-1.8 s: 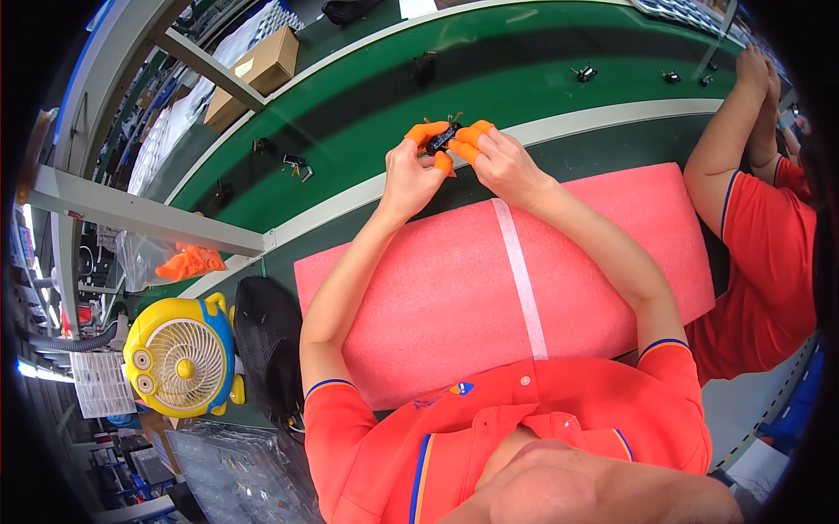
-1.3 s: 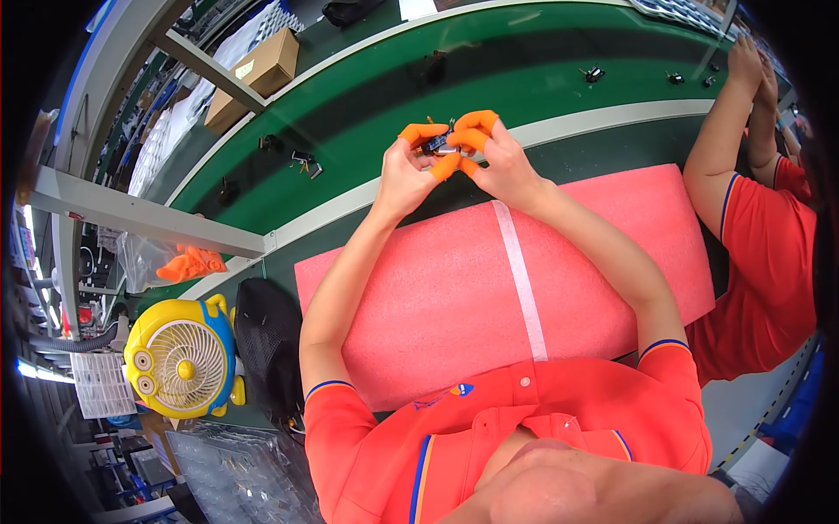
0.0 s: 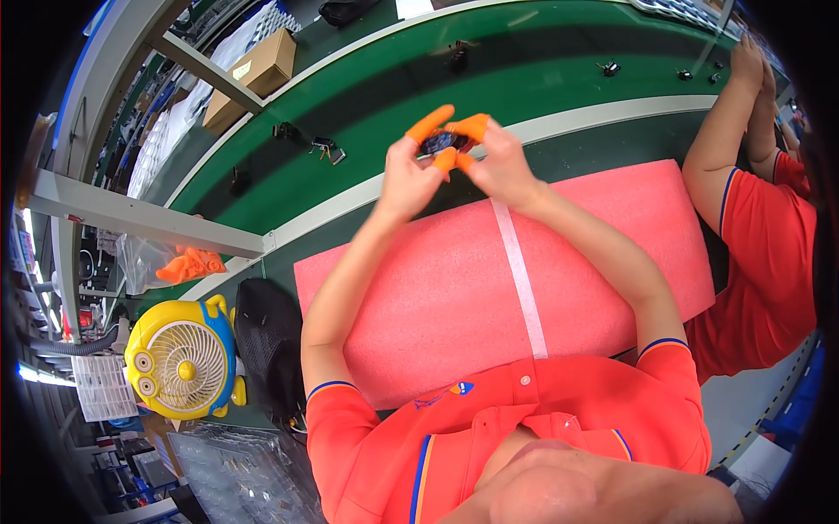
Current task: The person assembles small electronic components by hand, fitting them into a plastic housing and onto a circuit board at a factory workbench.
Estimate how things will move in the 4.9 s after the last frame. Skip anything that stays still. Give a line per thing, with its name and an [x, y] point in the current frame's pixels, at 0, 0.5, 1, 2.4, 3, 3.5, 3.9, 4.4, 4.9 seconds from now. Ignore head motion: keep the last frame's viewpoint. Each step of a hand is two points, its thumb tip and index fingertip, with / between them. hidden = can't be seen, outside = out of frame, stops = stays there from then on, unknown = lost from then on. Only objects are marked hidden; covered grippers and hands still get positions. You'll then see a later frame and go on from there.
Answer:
small black housing with blue circuit board: [442, 141] [440, 133] [569, 80] stops
small black housing with blue circuit board: [324, 144] [324, 144] [369, 128] [438, 124] [434, 123] [439, 124] [445, 127] [439, 128] [428, 132]
left hand: [454, 154]/[449, 111] [428, 143]/[434, 108] [366, 134]/[360, 118] [427, 136]/[429, 110] [416, 129]/[421, 112] [425, 134]/[427, 112] [431, 136]/[433, 115] [437, 144]/[438, 126] [428, 142]/[422, 119]
right hand: [452, 160]/[451, 131] [454, 138]/[457, 117] [456, 134]/[455, 107] [452, 137]/[448, 128] [456, 140]/[450, 133] [454, 138]/[450, 132] [455, 139]/[453, 133] [453, 140]/[452, 128] [465, 155]/[453, 138]

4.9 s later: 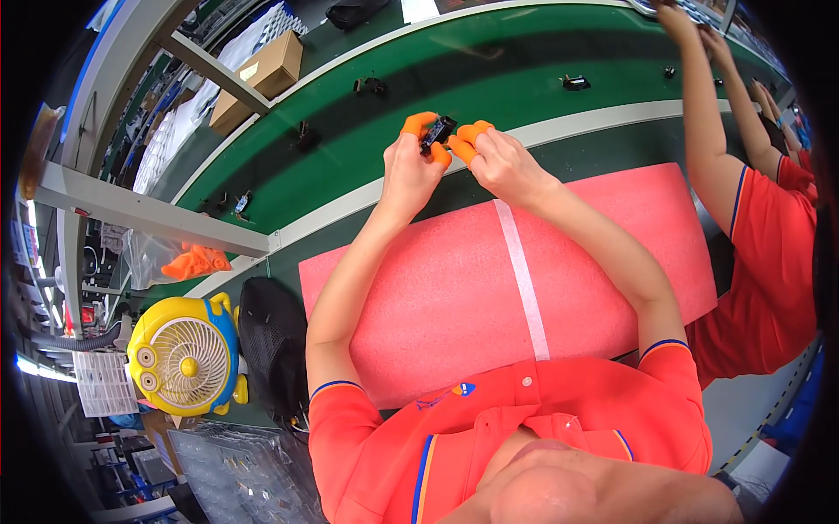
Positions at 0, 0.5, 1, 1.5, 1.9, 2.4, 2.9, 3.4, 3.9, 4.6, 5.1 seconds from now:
small black housing with blue circuit board: [437, 132] [437, 139] [447, 137] [459, 135] [453, 137] [540, 88] stops
small black housing with blue circuit board: [305, 135] [305, 135] [305, 135] [305, 135] [305, 135] [342, 113] [452, 135] [442, 119] [444, 125] [446, 128] [434, 136]
left hand: [435, 144]/[429, 121] [442, 153]/[444, 128] [453, 151]/[445, 124] [447, 148]/[436, 105] [444, 154]/[443, 117] [343, 127]/[331, 112] [429, 145]/[436, 121] [433, 138]/[430, 109] [435, 140]/[434, 114] [434, 138]/[441, 121] [431, 146]/[425, 119]
right hand: [471, 158]/[460, 140] [477, 166]/[462, 147] [464, 152]/[455, 121] [459, 154]/[459, 123] [455, 145]/[459, 123] [477, 121]/[474, 101] [463, 146]/[454, 131] [450, 146]/[446, 138] [458, 144]/[455, 136] [461, 150]/[458, 138] [461, 155]/[458, 142]

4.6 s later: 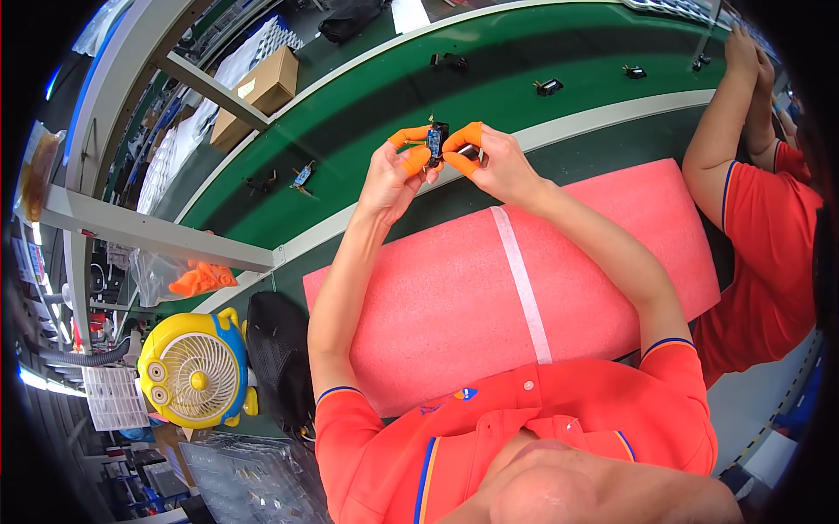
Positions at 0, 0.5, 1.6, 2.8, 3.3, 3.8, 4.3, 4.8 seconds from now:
small black housing with blue circuit board: [435, 140] [425, 149] [433, 155] [437, 154] [441, 152] [520, 101] stops
small black housing with blue circuit board: [303, 176] [303, 176] [303, 176] [303, 176] [303, 176] [372, 136] [446, 144] [437, 139]
left hand: [428, 149]/[434, 132] [426, 156]/[419, 130] [438, 168]/[446, 134] [448, 174]/[439, 118] [436, 170]/[434, 119] [362, 145]/[354, 128] [439, 154]/[438, 127] [428, 149]/[429, 123]
right hand: [456, 159]/[451, 148] [456, 164]/[452, 151] [477, 172]/[454, 162] [457, 165]/[448, 135] [452, 156]/[449, 138] [479, 126]/[478, 106] [448, 158]/[441, 148] [455, 150]/[452, 145]

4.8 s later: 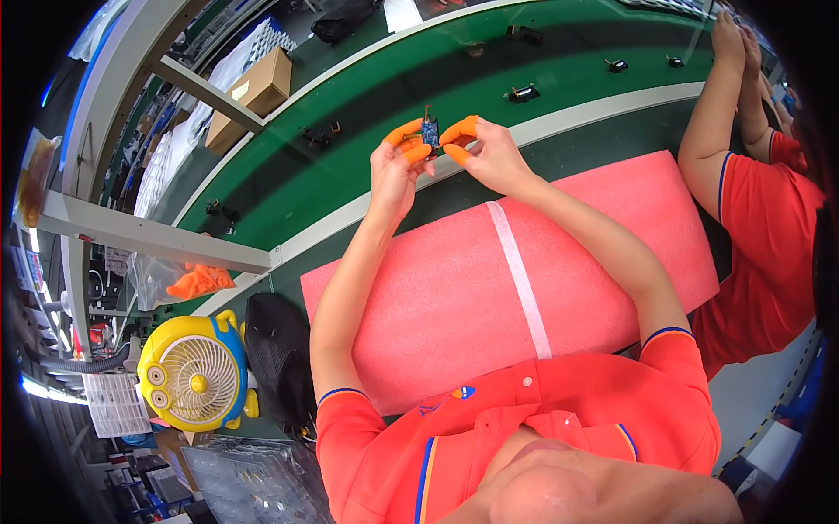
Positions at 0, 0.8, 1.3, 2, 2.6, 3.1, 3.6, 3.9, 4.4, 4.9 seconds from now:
small black housing with blue circuit board: [430, 134] [436, 134] [431, 131] [436, 143] [425, 145] [424, 152] [422, 159] [435, 149] [462, 123] [560, 75]
small black housing with blue circuit board: [317, 136] [317, 136] [317, 136] [317, 136] [317, 136] [317, 136] [317, 136] [317, 136] [317, 136] [405, 85]
left hand: [423, 146]/[423, 120] [426, 147]/[432, 126] [419, 144]/[427, 125] [444, 159]/[442, 133] [430, 157]/[428, 132] [447, 164]/[444, 131] [446, 159]/[430, 128] [443, 161]/[431, 117] [441, 151]/[430, 112] [423, 85]/[407, 77]
right hand: [449, 147]/[446, 141] [454, 147]/[452, 133] [456, 141]/[452, 131] [454, 153]/[455, 139] [467, 166]/[456, 153] [470, 170]/[445, 154] [455, 171]/[443, 140] [456, 158]/[448, 132] [464, 133]/[464, 111] [483, 114]/[483, 94]

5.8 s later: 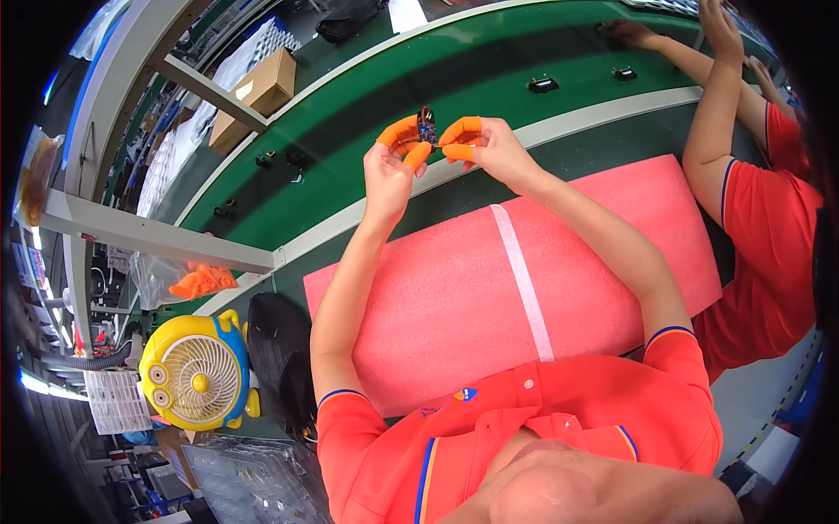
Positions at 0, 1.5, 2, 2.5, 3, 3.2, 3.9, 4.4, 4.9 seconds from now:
small black housing with blue circuit board: [426, 128] [435, 144] [429, 147] [432, 156] [430, 160] [432, 166] [462, 120] [539, 109] [539, 109]
small black housing with blue circuit board: [265, 160] [265, 160] [265, 160] [265, 160] [265, 160] [265, 160] [265, 160] [318, 118] [435, 127]
left hand: [425, 147]/[421, 122] [439, 158]/[439, 138] [433, 160]/[428, 137] [443, 167]/[441, 140] [450, 166]/[438, 140] [448, 168]/[436, 140] [427, 150]/[424, 114] [329, 112]/[311, 109] [423, 146]/[406, 129]
right hand: [447, 151]/[442, 147] [451, 158]/[451, 143] [469, 169]/[455, 152] [463, 174]/[446, 161] [458, 174]/[445, 136] [459, 176]/[445, 142] [467, 128]/[471, 111] [472, 133]/[466, 115] [435, 147]/[433, 129]

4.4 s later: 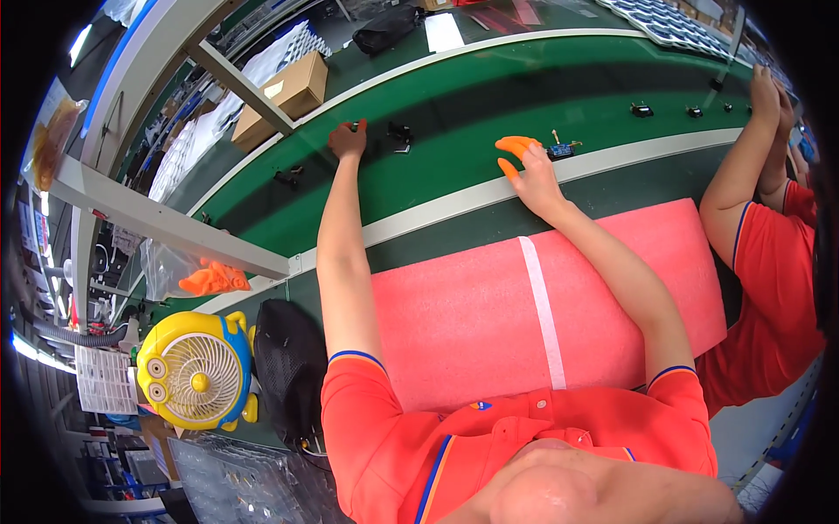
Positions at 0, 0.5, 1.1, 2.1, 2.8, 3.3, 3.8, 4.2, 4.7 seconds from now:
small black housing with blue circuit board: [351, 127] [518, 154] [517, 163] [501, 190] [499, 192] [496, 189] [491, 192] [487, 195] [480, 201]
left hand: [361, 123]/[343, 118] [460, 170]/[446, 151] [466, 177]/[461, 146] [466, 181]/[469, 161] [462, 173]/[467, 155] [454, 171]/[462, 155] [465, 185]/[464, 158] [465, 185]/[463, 160] [475, 196]/[480, 163]
right hand: [506, 162]/[502, 144] [471, 172]/[470, 154] [479, 182]/[475, 183] [493, 183]/[486, 172] [492, 181]/[486, 170] [493, 182]/[487, 172] [486, 193]/[483, 178] [498, 198]/[487, 184] [502, 205]/[488, 190]

